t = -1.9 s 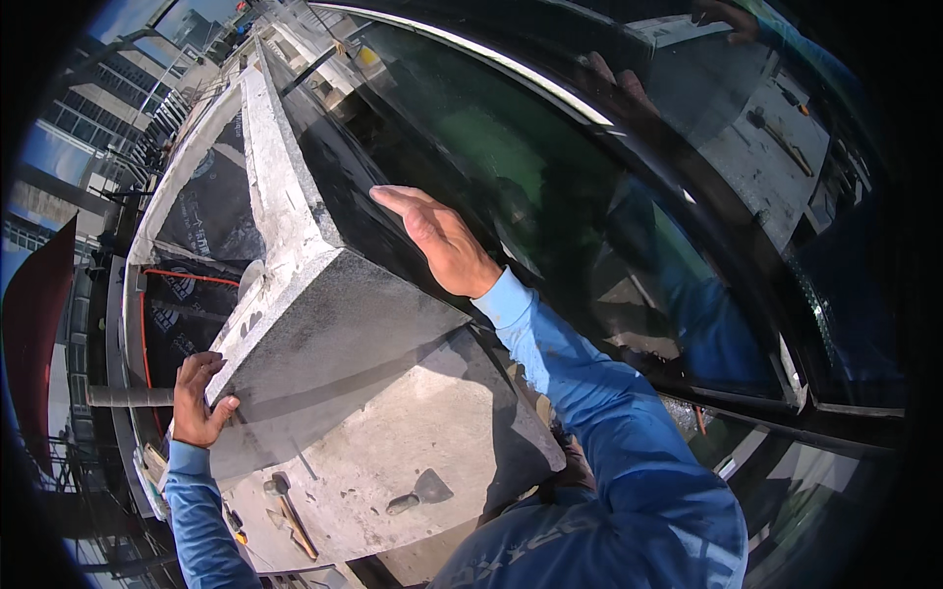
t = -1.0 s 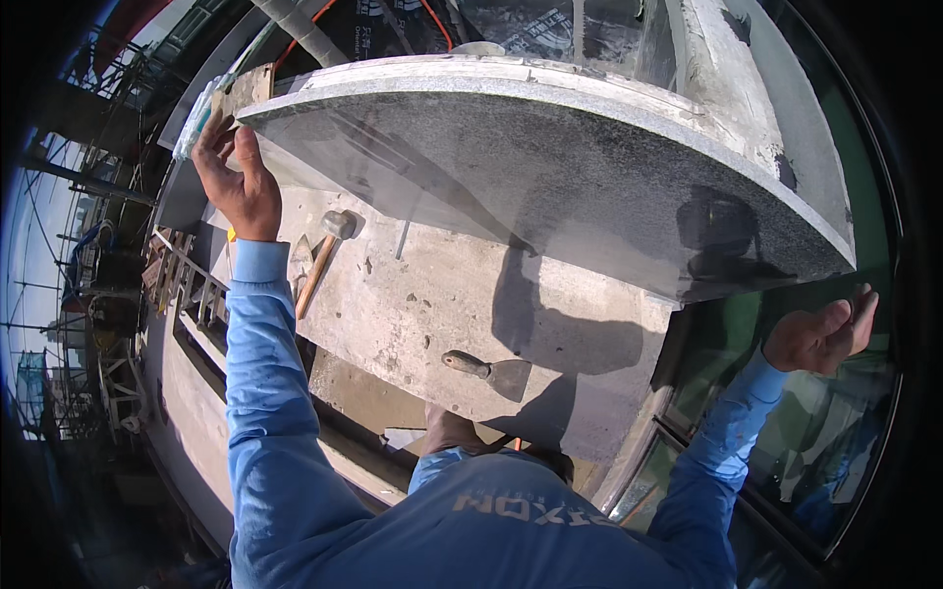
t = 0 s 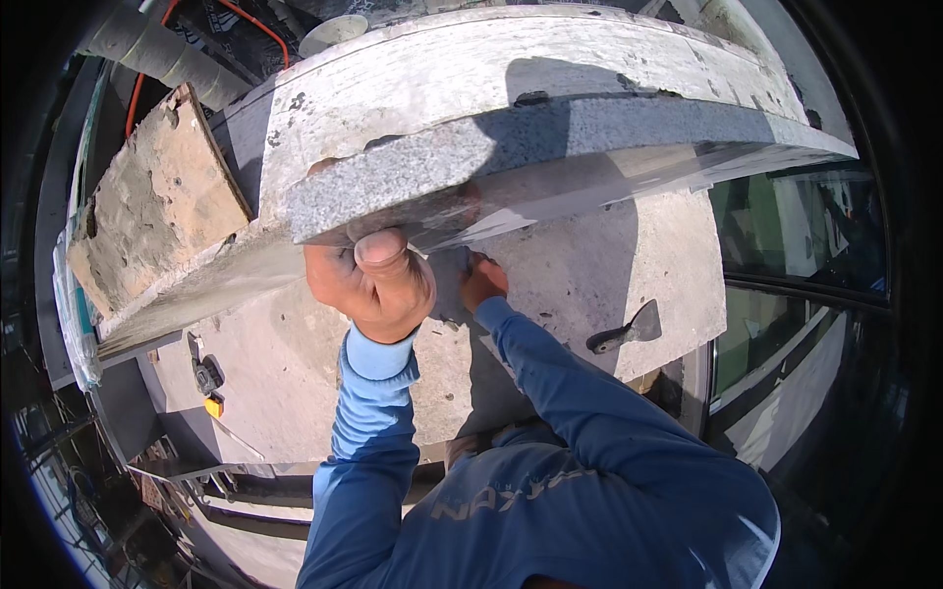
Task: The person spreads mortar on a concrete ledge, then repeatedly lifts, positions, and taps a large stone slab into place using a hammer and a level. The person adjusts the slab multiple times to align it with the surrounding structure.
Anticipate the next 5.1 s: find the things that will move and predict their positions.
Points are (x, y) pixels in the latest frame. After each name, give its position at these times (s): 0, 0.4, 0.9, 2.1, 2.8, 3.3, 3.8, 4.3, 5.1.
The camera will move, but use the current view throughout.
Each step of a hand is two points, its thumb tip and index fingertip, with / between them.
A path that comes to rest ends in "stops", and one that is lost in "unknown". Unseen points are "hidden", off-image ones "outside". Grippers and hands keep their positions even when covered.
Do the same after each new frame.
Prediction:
large dark granite slab: (567, 165) (577, 179) (567, 184) (560, 86) (632, 121) (652, 112) (689, 142) (716, 143) (648, 145)
left hand: (375, 257)/(357, 178) (389, 258)/(383, 187) (373, 255)/(379, 190) (590, 48)/outside (750, 15)/outside (754, 5)/outside (820, 66)/(788, 24) unknown
right hand: (462, 275)/(472, 262) (458, 270)/(463, 269) (449, 253)/(452, 255) (832, 168)/(825, 156) (839, 130)/(832, 111) (843, 124)/(834, 113) (833, 97)/(825, 90) (833, 99)/(824, 88) (827, 90)/(819, 82)

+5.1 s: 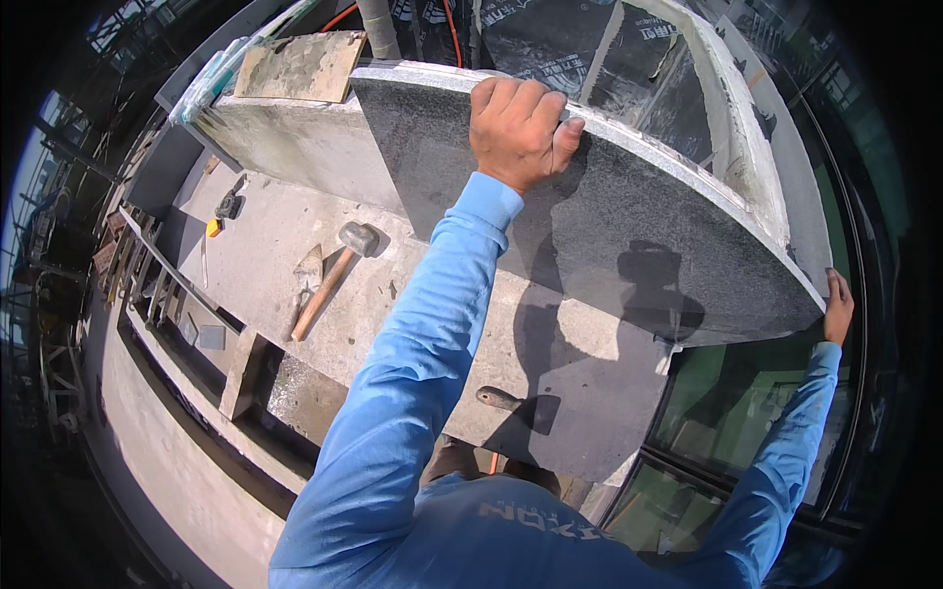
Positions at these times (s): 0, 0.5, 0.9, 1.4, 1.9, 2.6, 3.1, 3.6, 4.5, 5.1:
large dark granite slab: (582, 214) (561, 198) (565, 205) (512, 194) (512, 194) (557, 195) (546, 202) (575, 206) (548, 218) (557, 218)
rubber mallet with wooden handle: (332, 280) (332, 280) (332, 280) (332, 280) (343, 266) (489, 309) (483, 285) (500, 276) (484, 335) (514, 299)
small dark stone shim: hidden (398, 265) (426, 249) hidden hidden hidden hidden hidden hidden hidden
left hand: (582, 124)/(555, 105) (402, 260)/(389, 263) (426, 242)/(409, 245) (341, 147)/(335, 134) (295, 304)/(294, 293) (404, 157)/(397, 102) (413, 124)/(420, 78) (422, 133)/(441, 87) (405, 132)/(401, 94) (411, 131)/(401, 89)
right hand: (832, 272)/(830, 267) (839, 282)/(838, 277) (837, 275)/(835, 269) (681, 310)/(707, 304) (336, 295)/(347, 299) (502, 324)/(519, 312) (505, 306)/(530, 303) (507, 298)/(538, 294) (483, 351)/(507, 352) (516, 319)/(546, 312)

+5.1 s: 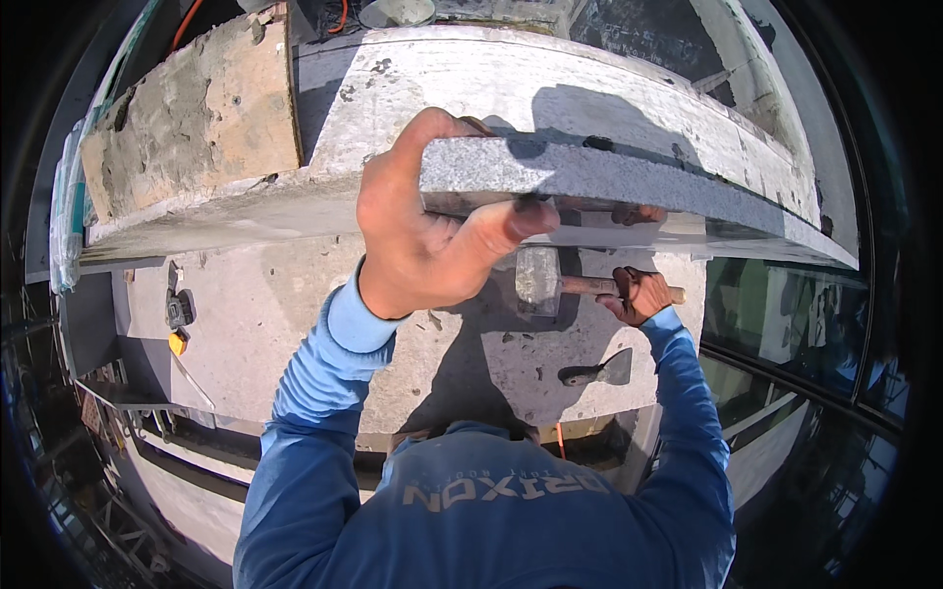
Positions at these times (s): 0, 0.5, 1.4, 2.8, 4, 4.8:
large dark granite slab: (626, 199) (632, 195) (618, 223) (646, 186) stops
rubber mallet with wooden handle: (582, 286) (592, 286) (581, 331) stops
left hand: (553, 227)/(477, 117) (543, 221)/(470, 124) (550, 247)/(480, 120) (445, 326)/(397, 301) (526, 430)/(519, 421) (459, 497)/(453, 500)
right hand: (593, 309)/(617, 289) (605, 307)/(630, 287) (452, 303)/(457, 283) (553, 371)/(561, 348) (592, 423)/(604, 404) (634, 364)/(640, 345)

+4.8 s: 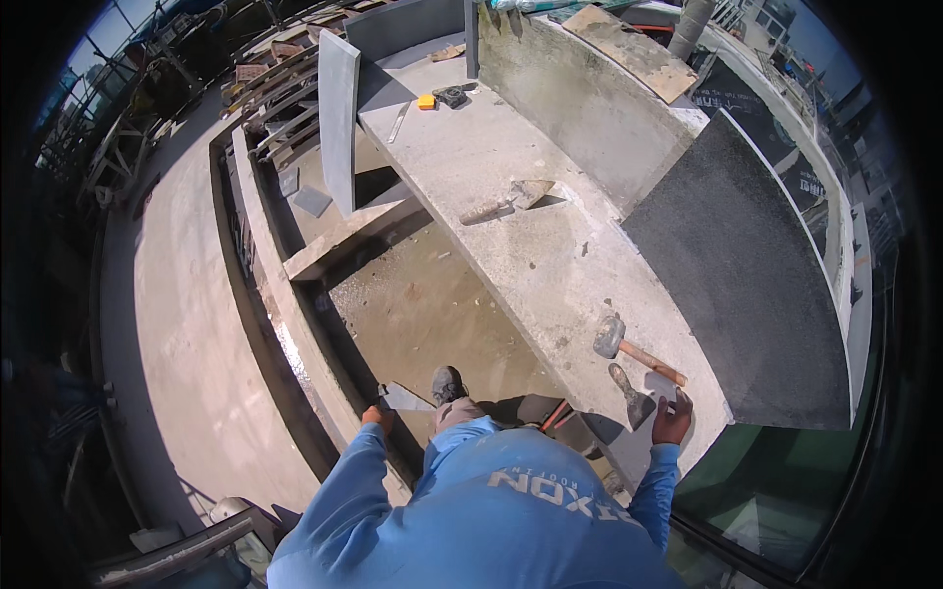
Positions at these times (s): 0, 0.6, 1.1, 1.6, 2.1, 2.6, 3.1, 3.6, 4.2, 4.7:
left hand: (392, 413)/(381, 413) (340, 361)/(335, 365) (366, 334)/(361, 336) (313, 284)/(314, 290) (251, 232)/(252, 237) (222, 258)/(219, 262) (209, 322)/(205, 327) (245, 273)/(243, 276) (243, 266)/(243, 270) (235, 249)/(239, 248)
right hand: (659, 402)/(674, 389) (491, 364)/(501, 347) (489, 273)/(497, 262) (454, 141)/(464, 135) (381, 267)/(402, 263) (373, 193)/(382, 187) (312, 211)/(321, 206) (288, 265)/(304, 266) (252, 291)/(262, 300) (231, 248)/(240, 238)

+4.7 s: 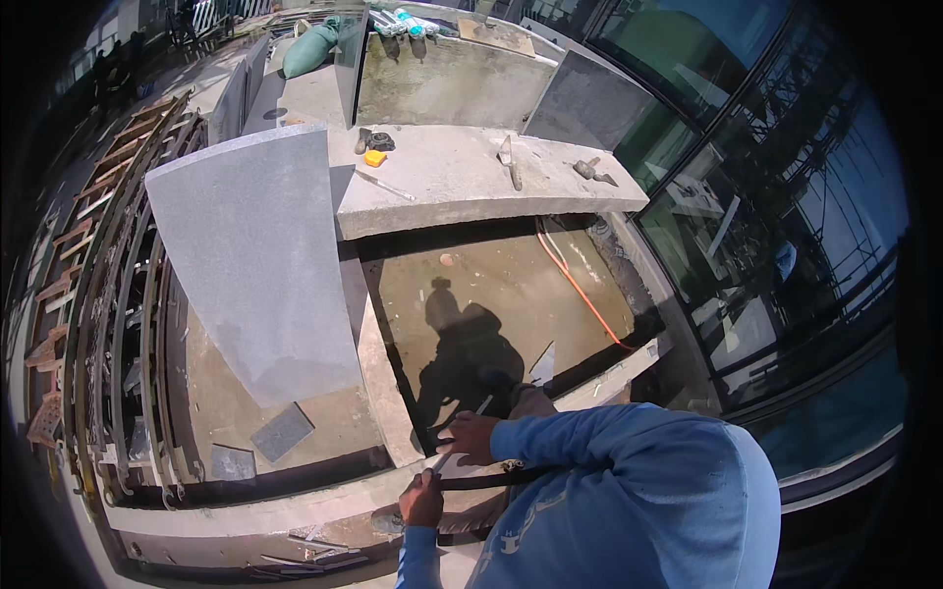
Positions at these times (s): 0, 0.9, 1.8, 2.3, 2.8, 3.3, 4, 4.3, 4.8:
rubber mallet with wooden handle: (588, 166) (588, 166) (588, 166) (588, 166) (588, 166) (587, 167) (588, 144) (574, 143) (569, 144)
thin stone strip: (439, 464) (557, 219) (547, 143) (535, 147) (532, 148) (539, 144) stops
thin stone strip: (479, 412) (589, 264) (612, 211) (620, 189) (613, 184) (603, 174) stops
left hand: (435, 480)/(430, 475) (558, 219)/(548, 223) (551, 152)/(549, 149) (540, 150)/(532, 147) (541, 148)/(530, 151) (546, 146)/(535, 151) (547, 144)/(537, 147) stops
right hand: (460, 462)/(440, 449) (599, 254)/(599, 267) (629, 204)/(631, 210) (626, 181)/(625, 183) (617, 177)/(615, 176) (590, 177)/(583, 174) (588, 147)/(586, 144) (574, 141)/(574, 139) (572, 144)/(572, 143)

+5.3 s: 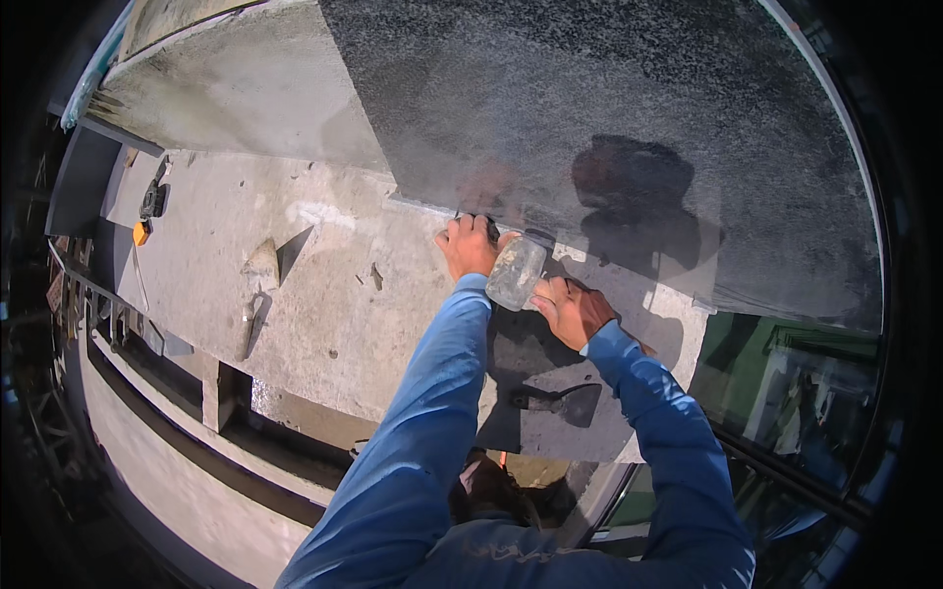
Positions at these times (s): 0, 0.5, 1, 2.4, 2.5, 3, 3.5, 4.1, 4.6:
large dark granite slab: (604, 140) (604, 140) (604, 140) (604, 140) (604, 140) (604, 140) (776, 267) (794, 269) (798, 273)
rubber mallet with wooden handle: (553, 299) (579, 299) (534, 267) (592, 351) (595, 395) (641, 435) (704, 364) (739, 315) (740, 313)
thin stone strip: (471, 219) (476, 222) (436, 210) (462, 216) (473, 213) (491, 215) hidden hidden hidden
left hand: (509, 234)/(483, 228) (511, 239)/(484, 229) (488, 234)/(478, 223) (485, 222)/(447, 212) (489, 222)/(449, 210) (508, 229)/(470, 206) (855, 293)/(870, 244) (853, 296)/(851, 237) (853, 298)/(854, 237)
right hand: (537, 302)/(558, 293) (557, 294)/(578, 283) (527, 276)/(554, 261) (582, 349)/(592, 334) (585, 393)/(599, 385) (644, 454)/(652, 446) (717, 386)/(711, 374) (746, 340)/(757, 320) (750, 337)/(757, 319)

